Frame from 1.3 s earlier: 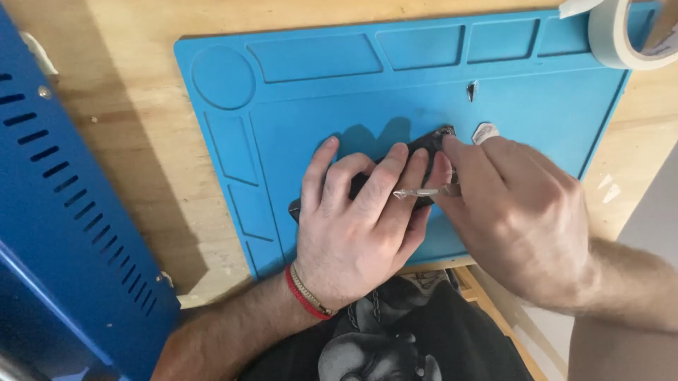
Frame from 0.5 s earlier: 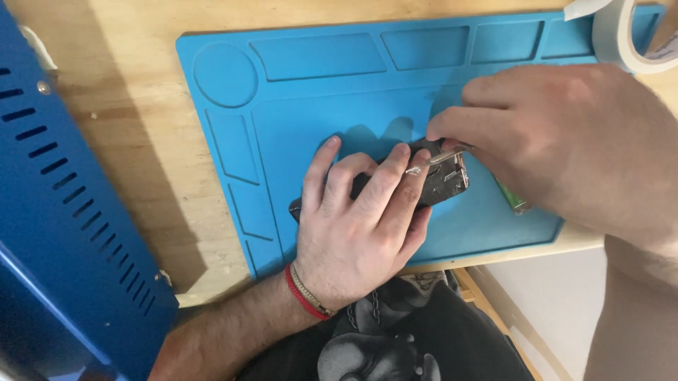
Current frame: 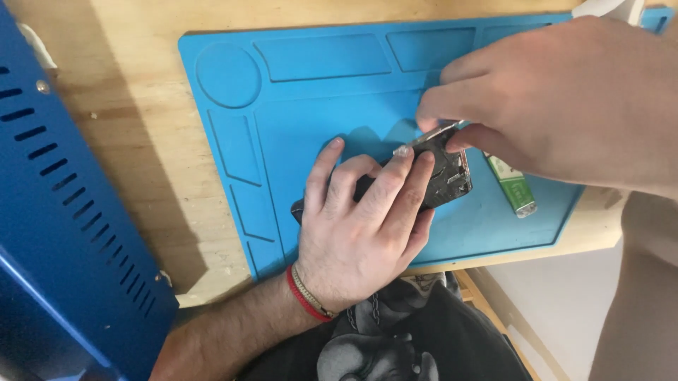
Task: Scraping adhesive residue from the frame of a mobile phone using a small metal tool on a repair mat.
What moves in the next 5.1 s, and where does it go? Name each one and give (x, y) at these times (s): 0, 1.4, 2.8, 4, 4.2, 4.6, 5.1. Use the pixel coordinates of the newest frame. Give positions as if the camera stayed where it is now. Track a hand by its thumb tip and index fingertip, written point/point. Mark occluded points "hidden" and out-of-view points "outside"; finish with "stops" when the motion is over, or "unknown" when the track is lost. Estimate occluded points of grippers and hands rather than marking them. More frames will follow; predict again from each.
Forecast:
small metal scalpel tool: (432, 134) (486, 71) (519, 119) (525, 136) (517, 138) (519, 125) (509, 130)
left hand: (427, 199)/(424, 157) (436, 200)/(431, 157) (436, 198)/(429, 155) (442, 210)/(439, 158) (441, 212)/(433, 159) (441, 214)/(433, 160) (445, 208)/(441, 159)
right hand: (458, 136)/(441, 120) (510, 73)/(511, 77) (536, 117)/(529, 107) (563, 140)/(540, 132) (552, 138)/(535, 126) (547, 129)/(535, 112) (530, 131)/(523, 117)

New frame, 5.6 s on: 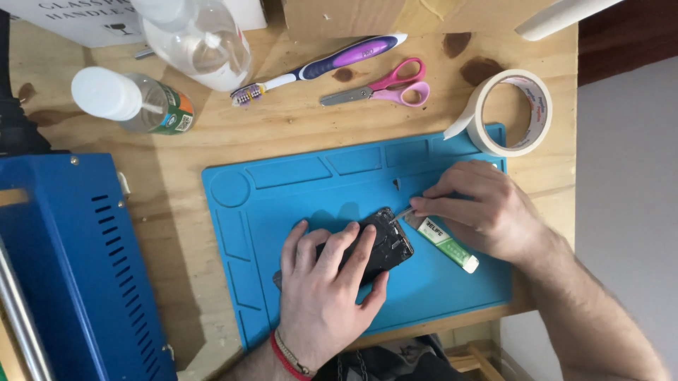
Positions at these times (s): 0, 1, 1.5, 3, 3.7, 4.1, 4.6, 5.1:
small metal scalpel tool: (406, 212) (401, 212) (401, 210) (401, 209) (396, 206) (392, 205) (388, 196) (389, 229)
right hand: (416, 208)/(413, 202) (424, 199)/(413, 206) (420, 203)/(413, 204) (408, 199)/(415, 204) (403, 197)/(409, 204) (395, 199)/(403, 199) (396, 189)/(402, 191) (385, 218)/(369, 209)

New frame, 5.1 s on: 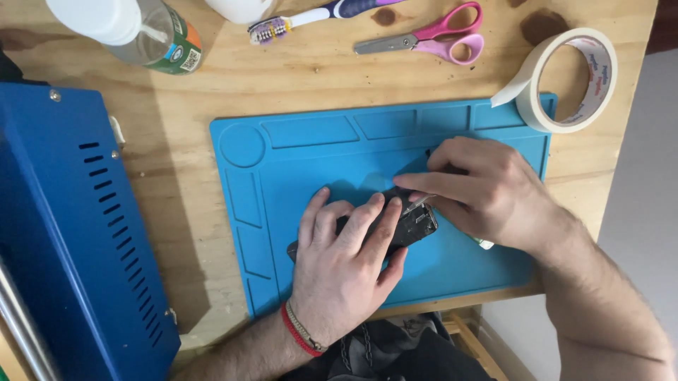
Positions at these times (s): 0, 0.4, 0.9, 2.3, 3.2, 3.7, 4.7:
small metal scalpel tool: (420, 202) (411, 189) (402, 184) (419, 171) (430, 177) (425, 179) (420, 182)
right hand: (415, 190)/(399, 179) (407, 192)/(403, 186) (407, 183)/(403, 183) (438, 161)/(438, 161) (439, 170)/(453, 170) (429, 172)/(448, 172) (424, 164)/(445, 167)

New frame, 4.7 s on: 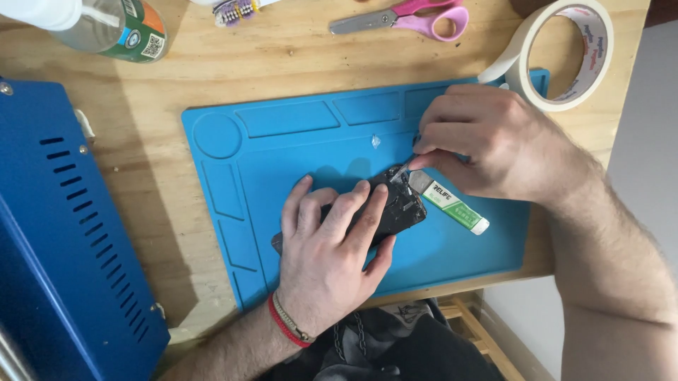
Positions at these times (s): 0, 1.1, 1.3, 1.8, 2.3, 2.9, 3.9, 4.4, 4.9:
small metal scalpel tool: (404, 168) (400, 199) (381, 184) (378, 180) (437, 165) (456, 200) (412, 222) (405, 231) (454, 154)
green and white RELIFE pry tool: (449, 202) (449, 202) (449, 202) (444, 203) (440, 204) (486, 163) stops
thin translucent sliver: hidden hidden hidden hidden hidden (404, 211) (404, 211) (407, 176) (409, 146)
right hand: (407, 149)/(429, 151) (408, 183)/(394, 178) (391, 184)/(394, 175) (392, 187)/(396, 175) (429, 210)/(439, 163) (470, 202)/(460, 185) (426, 229)/(427, 226) (407, 214)/(396, 210) (420, 144)/(427, 150)

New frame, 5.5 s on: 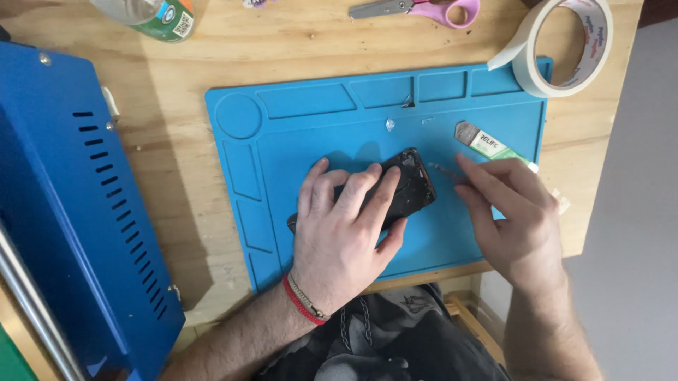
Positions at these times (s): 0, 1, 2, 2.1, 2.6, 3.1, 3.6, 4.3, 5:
small metal scalpel tool: (450, 174) (444, 191) (438, 187) (438, 187) (450, 169) (453, 180) (446, 186) (440, 181) (436, 178)
right hand: (465, 183)/(461, 160) (457, 195)/(459, 195) (456, 188)/(454, 195) (455, 187)/(453, 195) (464, 177)/(466, 181) (472, 187)/(467, 175) (465, 189)/(462, 190) (463, 181)/(453, 186) (463, 177)/(451, 183)

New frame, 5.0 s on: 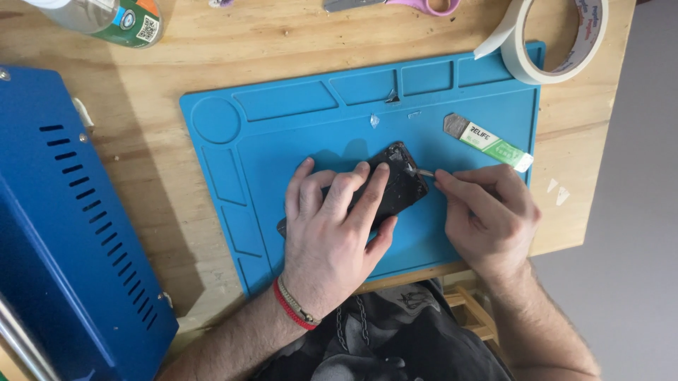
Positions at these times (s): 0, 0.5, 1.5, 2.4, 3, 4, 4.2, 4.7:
small metal scalpel tool: (426, 173) (425, 170) (419, 166) (440, 157) (423, 166) (432, 169) (426, 168) (416, 166)
right hand: (454, 171)/(441, 177) (450, 167)/(438, 174) (454, 162)/(433, 167) (456, 158)/(457, 159) (461, 153)/(436, 165) (465, 163)/(446, 172) (450, 161)/(439, 169) (463, 159)/(428, 168)

